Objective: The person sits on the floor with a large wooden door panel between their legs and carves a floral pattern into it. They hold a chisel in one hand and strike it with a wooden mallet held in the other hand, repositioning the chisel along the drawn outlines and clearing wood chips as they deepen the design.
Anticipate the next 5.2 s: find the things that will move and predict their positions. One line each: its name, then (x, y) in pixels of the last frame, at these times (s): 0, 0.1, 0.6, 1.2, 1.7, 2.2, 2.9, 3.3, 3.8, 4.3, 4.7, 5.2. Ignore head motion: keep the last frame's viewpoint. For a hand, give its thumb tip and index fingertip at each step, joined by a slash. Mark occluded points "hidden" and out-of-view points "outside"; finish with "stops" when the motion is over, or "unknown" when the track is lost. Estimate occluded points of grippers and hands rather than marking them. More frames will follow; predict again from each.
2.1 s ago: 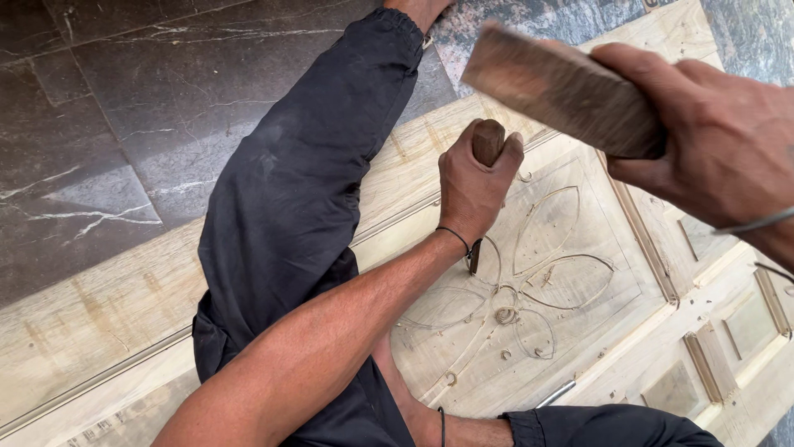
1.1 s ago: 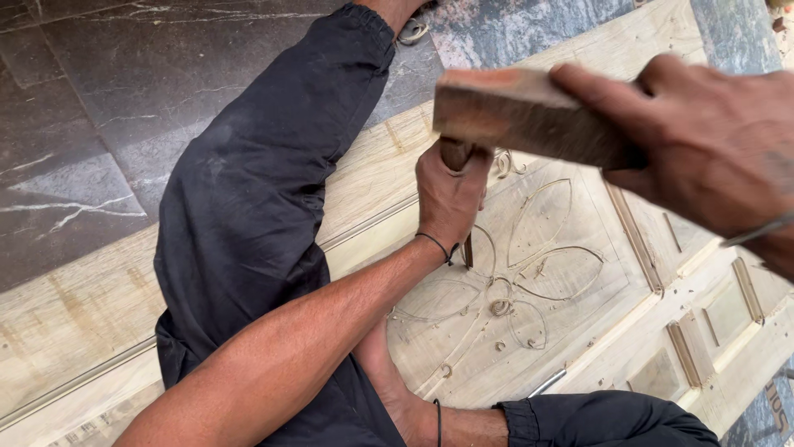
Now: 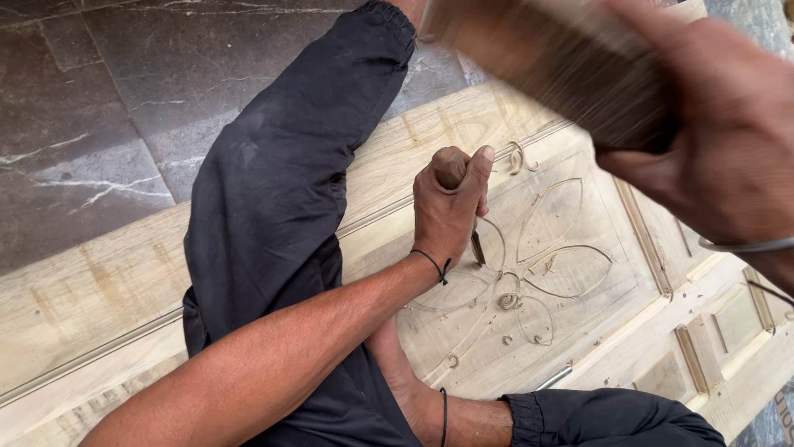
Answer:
wooden-handled chisel: (460, 199) (456, 198) (454, 221) (453, 233) (444, 231) (444, 236) (452, 237) (459, 244) (454, 248) (450, 246) (456, 257) (461, 250)
wooden block mallet: (627, 87) (634, 98) (598, 152) (593, 198) (615, 159) (587, 152) (599, 162) (617, 213) (617, 202) (583, 215) (620, 242) (622, 247)
left hand: (488, 155)/(469, 188) (486, 158)/(467, 193) (476, 170)/(466, 204) (466, 204)/(468, 216) (458, 195)/(452, 223) (457, 200)/(455, 229) (471, 206)/(466, 227) (474, 210)/(470, 223) (470, 216)/(467, 232) (466, 223)/(464, 233) (461, 227)/(459, 234) (487, 236)/(479, 247)
right hand: (588, 168)/(589, 68) (577, 179)/(567, 67) (571, 192)/(528, 97) (575, 228)/(523, 154) (551, 190)/(489, 95) (540, 205)/(554, 65) (572, 225)/(544, 105) (576, 221)/(547, 141) (565, 222)/(524, 154) (562, 246)/(521, 150) (560, 237)/(503, 172) (583, 279)/(600, 167)

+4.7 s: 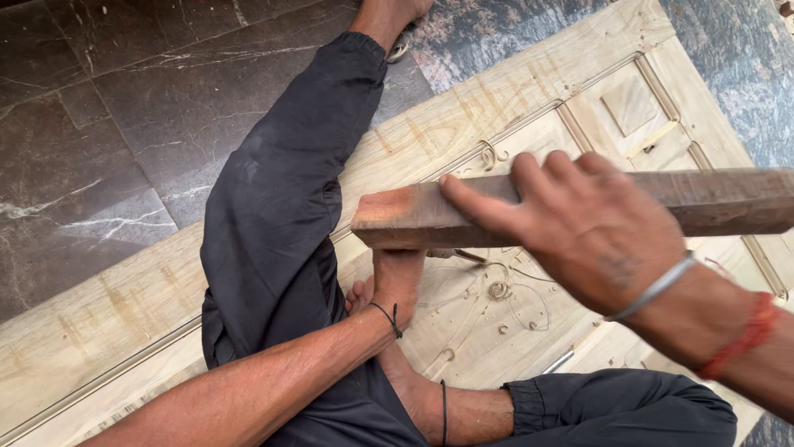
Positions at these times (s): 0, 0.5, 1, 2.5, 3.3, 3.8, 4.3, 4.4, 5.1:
wooden-handled chisel: (437, 251) (439, 243) (477, 230) (431, 152) (454, 172) (486, 179) (554, 189) (563, 198) (573, 202)
wooden block mallet: (564, 209) (574, 216) (630, 349) (577, 339) (575, 339) (574, 337) (583, 335) (608, 312) (717, 182)
left hand: (437, 221)/(438, 229) (460, 226)/(457, 239) (521, 229)/(510, 232) (433, 88)/(424, 103) (456, 111)/(445, 135) (503, 124)/(491, 149) (615, 176)/(592, 178) (624, 187)/(607, 179) (624, 190)/(609, 192)
right hand: (515, 213)/(451, 160) (548, 251)/(541, 146) (614, 309)/(607, 319) (572, 305)/(567, 312) (570, 305)/(566, 311) (571, 305)/(565, 309) (573, 300)/(577, 301) (594, 294)/(609, 285) (668, 222)/(681, 176)

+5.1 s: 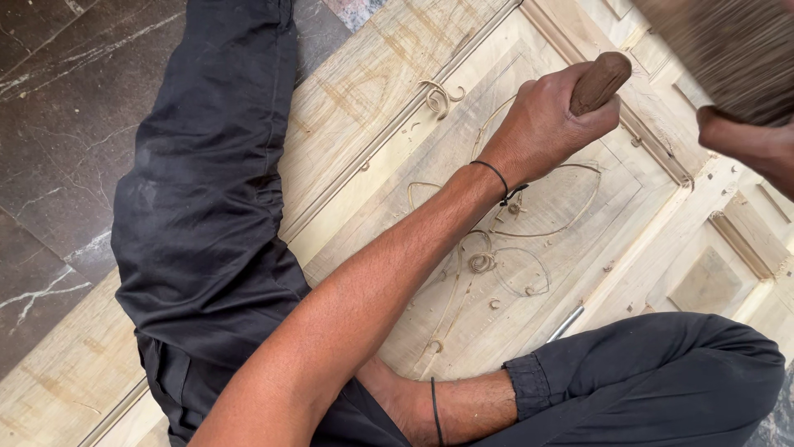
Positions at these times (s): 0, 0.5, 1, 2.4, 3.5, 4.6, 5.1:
wooden-handled chisel: (555, 134) (537, 133) (345, 141) (364, 164) (445, 203) (441, 218) (439, 221)
wooden block mallet: (751, 62) (718, 90) (594, 295) (571, 292) (685, 300) (654, 299) (653, 300)
left hand: (618, 105)/(600, 110) (602, 96)/(584, 103) (329, 77)/(333, 87) (349, 110)/(350, 110) (434, 134)/(425, 165) (433, 158)/(416, 173) (430, 162)/(416, 180)
right hand: (683, 133)/(697, 65) (670, 156)/(724, 49) (580, 258)/(578, 252) (564, 257)/(564, 253) (703, 276)/(675, 266) (666, 272)/(648, 266) (664, 272)/(647, 264)

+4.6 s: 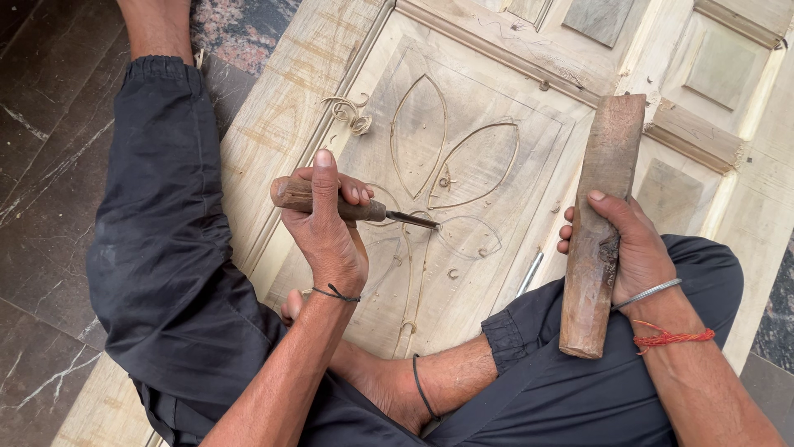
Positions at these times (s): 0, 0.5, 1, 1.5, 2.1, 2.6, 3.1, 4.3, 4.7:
wooden-handled chisel: (354, 209) (353, 212) (354, 212) (357, 210) (373, 223) (371, 232) (371, 232) hidden hidden
wooden block mallet: (600, 225) (599, 225) (599, 225) (598, 226) (596, 227) (594, 229) (594, 228) (479, 199) (544, 173)
left hand: (321, 159)/(321, 177) (321, 164)/(324, 183) (319, 164)/(327, 186) (334, 167)/(338, 182) (401, 221)/(380, 203) (398, 239)/(373, 212) (395, 239)/(370, 211) (407, 267)/(404, 257) (404, 272)/(400, 261)
right hand: (597, 195)/(589, 196) (595, 196)/(588, 194) (594, 196)/(586, 195) (594, 196)/(586, 195) (591, 198)/(584, 196) (588, 199)/(582, 197) (589, 199)/(581, 198) (470, 226)/(363, 191) (499, 199)/(383, 221)

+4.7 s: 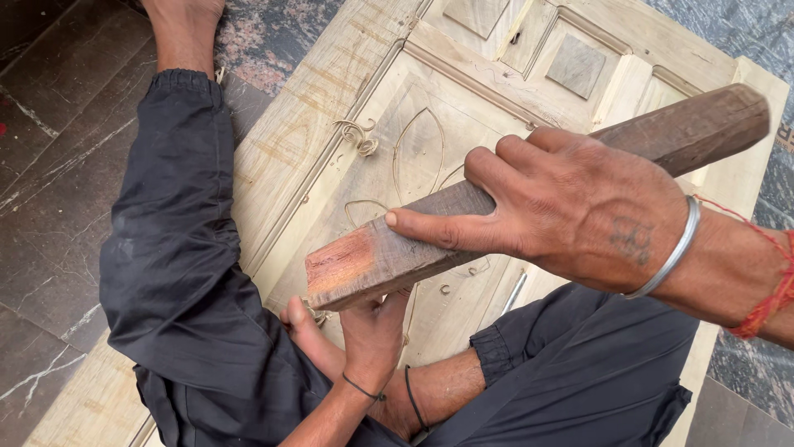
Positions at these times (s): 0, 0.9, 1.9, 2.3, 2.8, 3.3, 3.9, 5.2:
wooden block mallet: (540, 192) (491, 196) (456, 213) (470, 187) (418, 173) (468, 162) (376, 196) (366, 178)
left hand: (400, 284)/(397, 274) (397, 292)/(383, 278) (377, 269)/(360, 253) (362, 257)/(358, 238) (368, 239)/(366, 244) (366, 242)/(365, 244) (355, 249)/(347, 245) (364, 237)/(361, 243)
right hand: (500, 214)/(400, 227) (410, 235)/(309, 248) (425, 221)/(339, 213) (415, 220)/(325, 197) (400, 206)/(310, 174) (406, 201)/(319, 190) (388, 228)/(296, 182) (382, 203)/(294, 172)

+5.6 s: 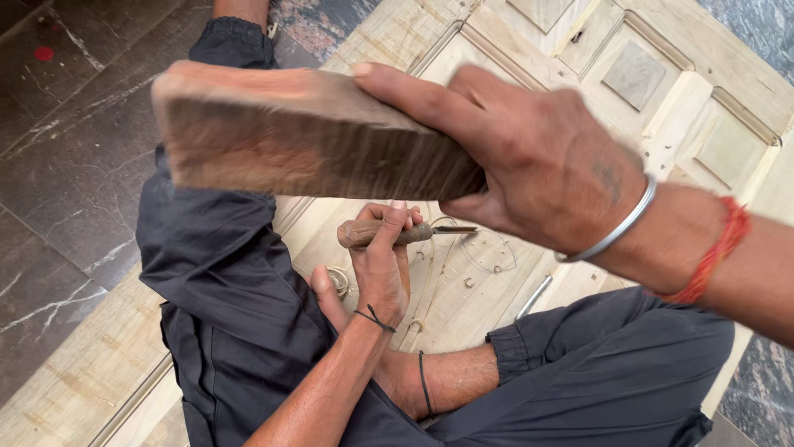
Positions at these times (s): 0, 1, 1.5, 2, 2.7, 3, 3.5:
wooden-handled chisel: (404, 232) (411, 222) (416, 220) (409, 217) (410, 215) (414, 211) (421, 212)
wooden block mallet: (428, 147) (458, 111) (537, 121) (436, 113) (439, 109) (453, 103) (537, 116)
left hand: (397, 210)/(393, 215) (413, 194)/(408, 212) (413, 190)/(408, 199) (405, 185)/(402, 202) (408, 183)/(404, 202) (410, 176)/(406, 195) (411, 177)/(410, 193)
right hand: (434, 186)/(351, 118) (448, 152)/(374, 80) (466, 150)/(384, 112) (444, 148)/(376, 85) (450, 158)/(385, 68) (456, 146)/(391, 72) (467, 140)/(383, 99)

